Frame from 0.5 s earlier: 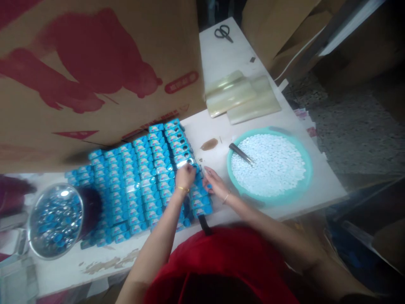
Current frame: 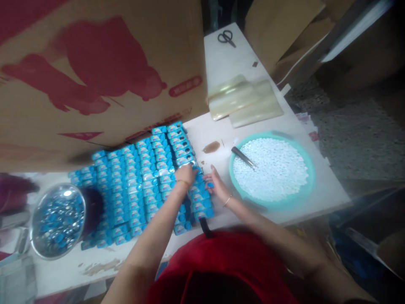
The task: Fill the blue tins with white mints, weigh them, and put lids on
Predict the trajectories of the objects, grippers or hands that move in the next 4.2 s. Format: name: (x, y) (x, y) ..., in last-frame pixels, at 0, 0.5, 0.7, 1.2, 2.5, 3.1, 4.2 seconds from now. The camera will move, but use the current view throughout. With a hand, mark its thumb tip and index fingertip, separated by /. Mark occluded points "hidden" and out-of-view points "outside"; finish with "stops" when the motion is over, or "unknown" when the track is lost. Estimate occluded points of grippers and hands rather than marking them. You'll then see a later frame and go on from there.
handful of small blue round caps: hidden hidden hidden hidden (57, 224) hidden (201, 172)
left hand: (199, 171)/(193, 171) (191, 167)/(193, 167) (189, 164)/(188, 164) (187, 168)/(183, 169) (84, 271)/(95, 266) (113, 253)/(117, 245) (188, 157)/(182, 160)

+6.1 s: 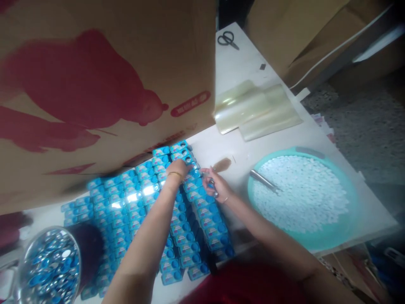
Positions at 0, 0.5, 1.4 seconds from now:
handful of small blue round caps: (212, 186) (208, 177) (200, 163)
left hand: (193, 166)/(186, 170) (211, 183)/(206, 183) (188, 160)/(187, 158)

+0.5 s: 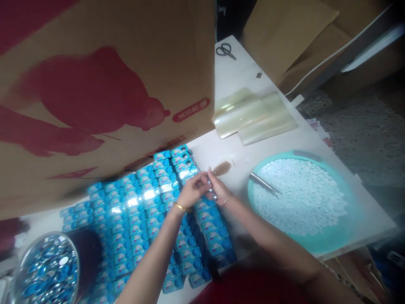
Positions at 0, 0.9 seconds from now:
handful of small blue round caps: (208, 180) (201, 166)
left hand: (211, 185)/(207, 185) (188, 163)/(187, 161)

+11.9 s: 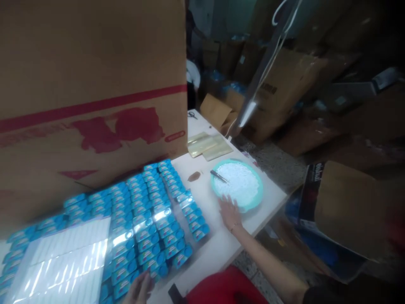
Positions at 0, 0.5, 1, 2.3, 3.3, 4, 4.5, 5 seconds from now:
holographic sticker sheet with white backing: (62, 263) (62, 263) outside outside (58, 300) outside outside (127, 298)
right hand: (222, 210)/(219, 198) (229, 204)/(224, 193) (200, 233)/(201, 214) outside/(80, 288) outside/(81, 288) unknown

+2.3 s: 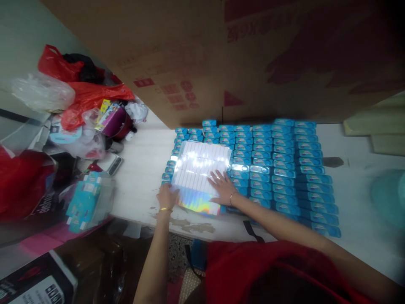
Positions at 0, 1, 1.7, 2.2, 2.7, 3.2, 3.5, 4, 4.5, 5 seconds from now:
holographic sticker sheet with white backing: (200, 177) (202, 177) (215, 210) (357, 247) (332, 246) (273, 195) (276, 192) (268, 195) (276, 197) (262, 189)
holographic sticker strip: hidden hidden hidden hidden hidden hidden hidden (303, 160) (311, 141) (336, 116)
left hand: (177, 189)/(171, 186) (178, 190)/(172, 188) (213, 216)/(207, 212) unknown
right hand: (210, 200)/(208, 178) (209, 201)/(208, 178) (226, 268)/(211, 184) unknown

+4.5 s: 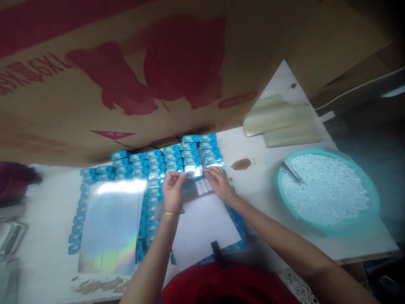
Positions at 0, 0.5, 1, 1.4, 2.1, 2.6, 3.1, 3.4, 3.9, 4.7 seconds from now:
holographic sticker sheet with white backing: (202, 222) (193, 214) (193, 214) (193, 214) (193, 214) (197, 233) (208, 220) (208, 216) (208, 219) (200, 228)
holographic sticker strip: (194, 172) (211, 142) (212, 136) (210, 136) stops
holographic sticker strip: hidden hidden hidden hidden hidden hidden hidden (208, 182) (201, 161) (183, 127)
left hand: (185, 174)/(181, 176) (205, 140)/(201, 143) (205, 135)/(205, 136) (205, 136)/(203, 135) (190, 143)/(192, 144) (191, 197)/(193, 193) (198, 184)/(201, 179) (203, 186)/(204, 186) (197, 180)/(198, 166) (198, 154)/(181, 139)
right hand: (206, 173)/(202, 172) (221, 138)/(220, 134) (221, 132)/(220, 123) (219, 134)/(219, 125) (207, 155)/(205, 144) (214, 213)/(209, 206) (211, 179)/(211, 186) (214, 176)/(217, 184) (214, 178)/(214, 184) (211, 178)/(211, 168)

